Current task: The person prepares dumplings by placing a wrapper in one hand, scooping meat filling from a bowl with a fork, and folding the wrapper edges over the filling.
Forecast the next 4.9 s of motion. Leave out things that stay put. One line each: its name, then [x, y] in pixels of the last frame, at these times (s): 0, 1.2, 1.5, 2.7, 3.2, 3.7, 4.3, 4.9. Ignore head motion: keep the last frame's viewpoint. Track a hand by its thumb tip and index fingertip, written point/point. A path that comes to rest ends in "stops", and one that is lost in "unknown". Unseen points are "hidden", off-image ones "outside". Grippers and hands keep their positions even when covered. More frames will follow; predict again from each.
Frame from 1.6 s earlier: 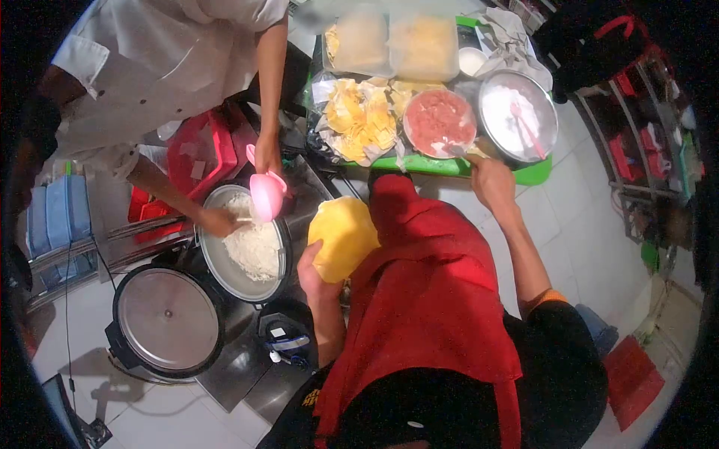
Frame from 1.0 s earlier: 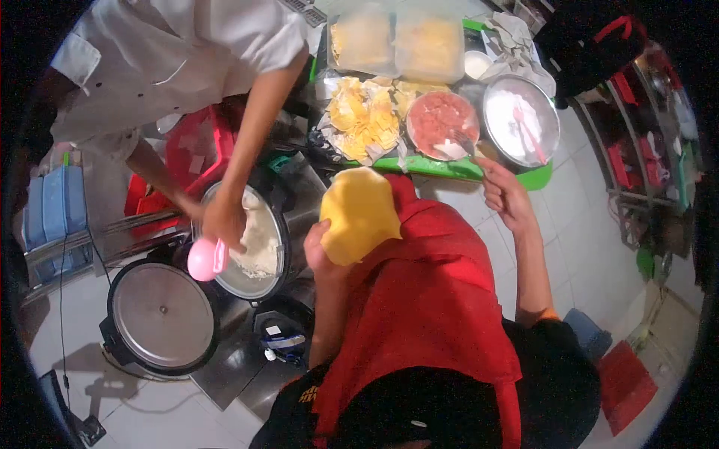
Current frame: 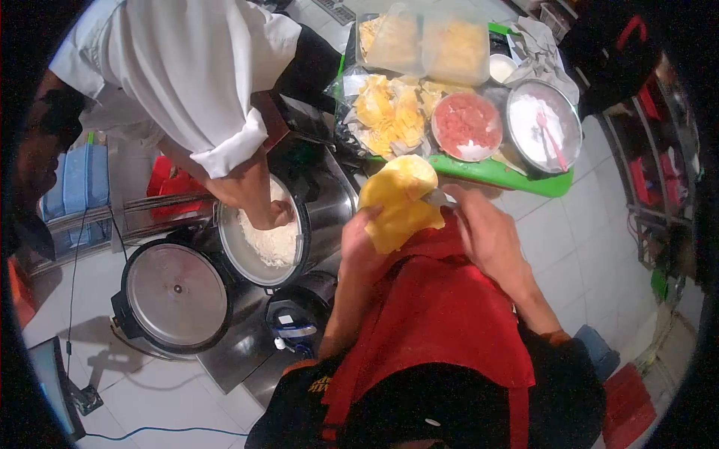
metal fork: [443, 199] [414, 239] [419, 215] [422, 166] [413, 213] [436, 208] [467, 195] [467, 188]
stack of yellow dumpling wrappers: [398, 207] [402, 197] [396, 200] [354, 223] [385, 200] [401, 187] [410, 216] [367, 222]
left hand: [372, 205]/[391, 193] [386, 207]/[404, 196] [396, 205]/[399, 191] [323, 233]/[342, 214] [373, 223]/[381, 205] [402, 211]/[402, 185] [385, 221]/[400, 197] [343, 222]/[350, 191]
right hand: [464, 216]/[448, 187] [419, 236]/[408, 218] [417, 221]/[414, 198] [432, 188]/[427, 173] [398, 228]/[400, 194] [413, 212]/[414, 201] [434, 194]/[436, 191] [477, 199]/[468, 195]

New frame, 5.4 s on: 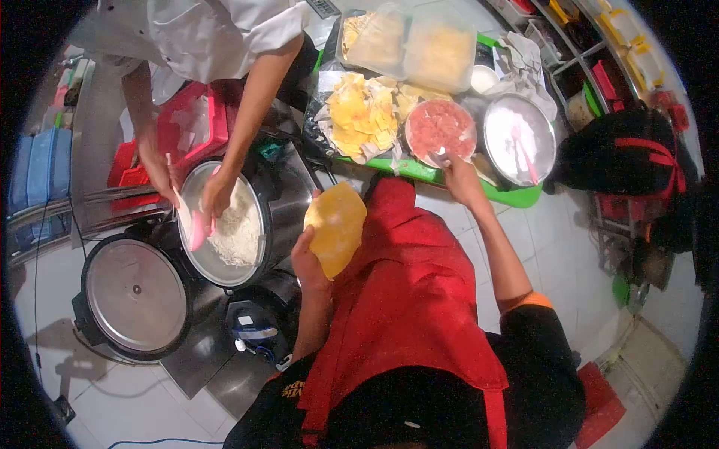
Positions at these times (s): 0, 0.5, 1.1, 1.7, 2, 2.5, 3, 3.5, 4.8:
metal fork: [445, 161] [451, 164] [478, 172] [450, 159] [440, 164] [455, 170] [416, 193] [406, 209] [412, 236]
stack of yellow dumpling wrappers: [335, 228] [336, 223] [335, 222] [334, 227] [338, 225] [345, 221] [363, 209] [362, 210] [376, 205]
yellow filled dumpling wrapper: hidden hidden hidden hidden hidden hidden [372, 198] [373, 194] [384, 210]
left hand: [310, 228]/[316, 199] [312, 221]/[321, 192] [313, 221]/[320, 191] [312, 226]/[320, 194] [314, 224]/[323, 193] [315, 219]/[334, 194] [327, 205]/[357, 191] [333, 207]/[357, 189] [373, 208]/[375, 187]
right hand: [450, 171]/[448, 161] [462, 174]/[457, 165] [490, 185]/[483, 169] [454, 171]/[450, 166] [448, 178]/[445, 171] [462, 182]/[454, 171] [430, 210]/[424, 199] [427, 215]/[415, 198] [410, 236]/[399, 214]

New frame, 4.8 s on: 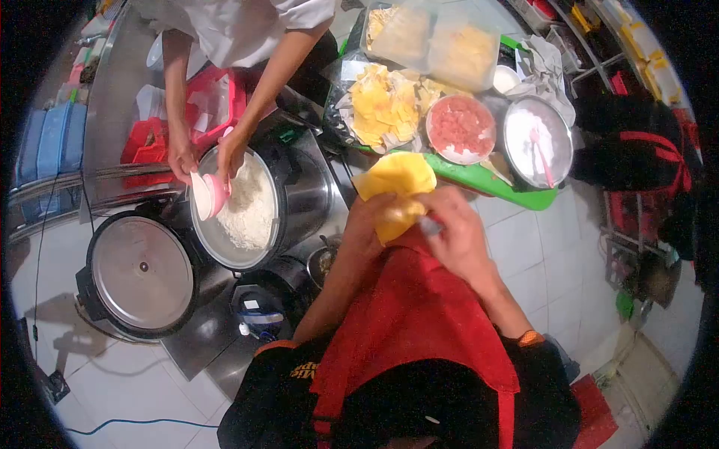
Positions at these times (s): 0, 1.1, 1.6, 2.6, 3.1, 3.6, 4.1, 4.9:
metal fork: [431, 226] [456, 187] [445, 210] [405, 218] [412, 233] [434, 173] hidden hidden
stack of yellow dumpling wrappers: [395, 193] [399, 193] [395, 190] [391, 197] [374, 197] [339, 208] [352, 215] [369, 189]
yellow filled dumpling wrapper: [404, 199] [411, 199] [408, 194] [398, 193] [382, 203] [401, 188] [389, 108] hidden
left hand: [393, 196]/[396, 176] [412, 196]/[402, 164] [410, 193]/[395, 159] [385, 189]/[392, 183] [366, 186]/[381, 178] [322, 196]/[335, 188] [326, 204]/[344, 195] [366, 188]/[372, 176]
right hand: [429, 226]/[420, 203] [430, 189]/[442, 185] [426, 201]/[432, 186] [417, 215]/[408, 203] [418, 234]/[397, 218] [418, 182]/[419, 169] [397, 101]/[404, 93] [389, 193]/[398, 176]

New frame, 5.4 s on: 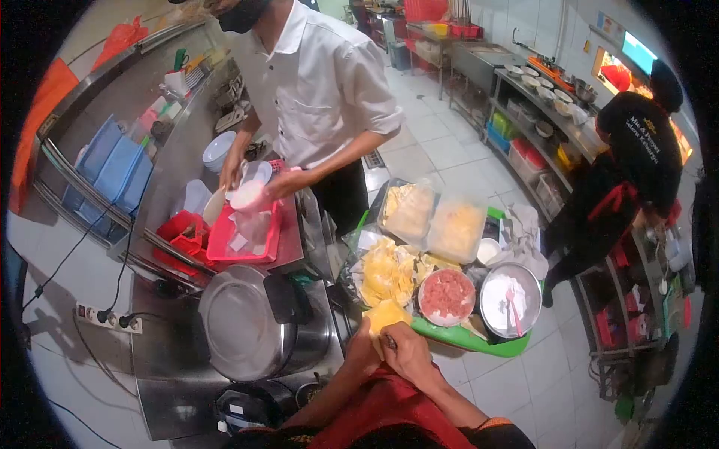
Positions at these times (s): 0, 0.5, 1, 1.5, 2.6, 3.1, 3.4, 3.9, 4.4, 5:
metal fork: [389, 340] [413, 339] [427, 348] [398, 365] [451, 322] [443, 327] [440, 331] [439, 319] [439, 320] [447, 323]
stack of yellow dumpling wrappers: [386, 322] [385, 329] [388, 349] [362, 354] [362, 344] [363, 341] [359, 338] [351, 341] [354, 342] [364, 344]
left hand: [367, 317]/[387, 314] [373, 331]/[383, 323] [353, 347]/[375, 335] [335, 344]/[351, 332] [339, 336]/[360, 326] [344, 341]/[358, 332] [349, 347]/[348, 332] [327, 337]/[344, 328] [329, 340]/[349, 333] [338, 339]/[359, 331]
right hand: [385, 339]/[387, 333] [400, 336]/[403, 330] [410, 348]/[411, 343] [399, 378]/[393, 367] [454, 335]/[450, 316] [447, 343]/[447, 322] [447, 341]/[443, 323] [443, 339]/[441, 320] [444, 335]/[443, 318] [458, 337]/[450, 325]

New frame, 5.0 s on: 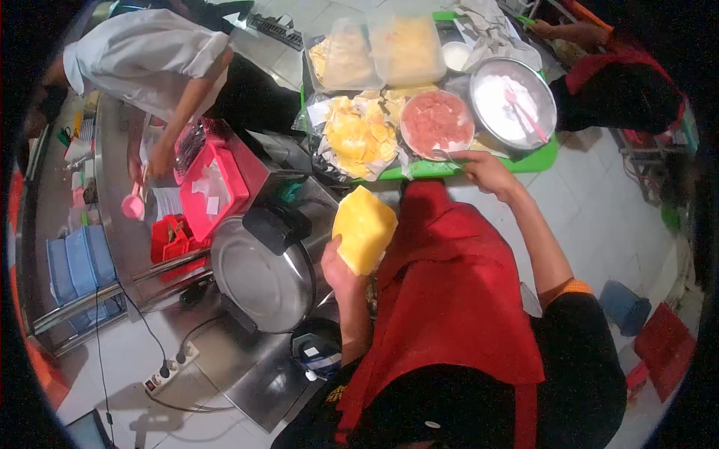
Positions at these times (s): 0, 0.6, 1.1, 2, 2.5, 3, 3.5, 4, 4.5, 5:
metal fork: [452, 156] [423, 184] [413, 197] [420, 207] [420, 213] [435, 220] [420, 201] [415, 221] [428, 213] [443, 195]
stack of yellow dumpling wrappers: [364, 229] [383, 212] [379, 216] [387, 220] [389, 217] [390, 213] [385, 216] [393, 216] [398, 219] [407, 223]
yellow filled dumpling wrapper: hidden [389, 203] [389, 198] [396, 200] [397, 203] [402, 204] [399, 208] [402, 208] [408, 211] [418, 219]
left hand: [333, 240]/[351, 217] [350, 222]/[372, 200] [355, 223]/[371, 204] [363, 223]/[388, 204] [396, 216]/[390, 195] [401, 208]/[390, 195] [406, 215]/[394, 199] [411, 216]/[402, 202] [412, 219]/[405, 202] [410, 222]/[406, 202]
right hand: [472, 168]/[456, 156] [447, 197]/[432, 184] [445, 206]/[423, 184] [445, 222]/[418, 191] [447, 228]/[418, 199] [464, 232]/[435, 201] [421, 213]/[415, 192] [426, 229]/[411, 206] [428, 218]/[423, 196] [443, 202]/[440, 187]

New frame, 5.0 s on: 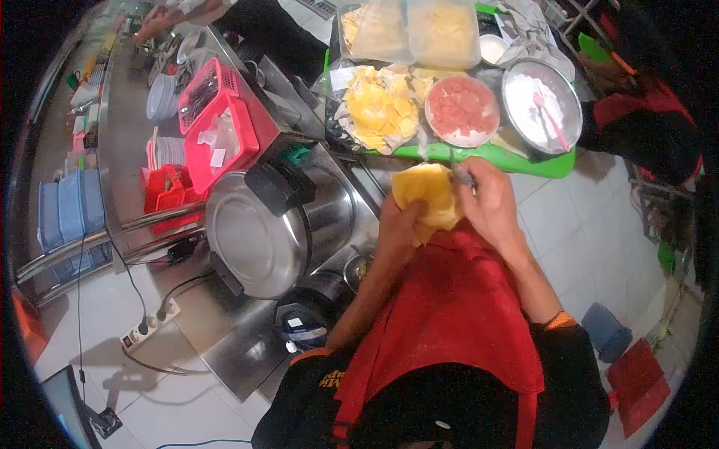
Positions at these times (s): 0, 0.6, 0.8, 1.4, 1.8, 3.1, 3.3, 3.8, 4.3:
metal fork: [465, 178] [434, 200] [446, 199] [471, 171] hidden [459, 177] [456, 174] [453, 185] [458, 175]
stack of yellow dumpling wrappers: [421, 201] [419, 191] [420, 194] [421, 195] [407, 199] stops
yellow filled dumpling wrapper: [435, 199] [424, 187] [423, 191] [433, 191] [418, 194] [419, 184] [419, 184] [417, 187] [422, 189]
left hand: [426, 201]/[423, 180] [405, 187]/[421, 175] [401, 183]/[416, 169] [414, 195]/[413, 173] [400, 192]/[404, 176] [413, 209]/[401, 168] [414, 208]/[398, 164] [408, 215]/[397, 164] [406, 212]/[395, 166]
right hand: [464, 186]/[464, 170] [429, 206]/[433, 186] [435, 200]/[438, 179] [449, 179]/[451, 174] [437, 183]/[434, 168] [441, 174]/[437, 161] [439, 173]/[437, 164] [445, 177]/[438, 169] [441, 176]/[439, 169]

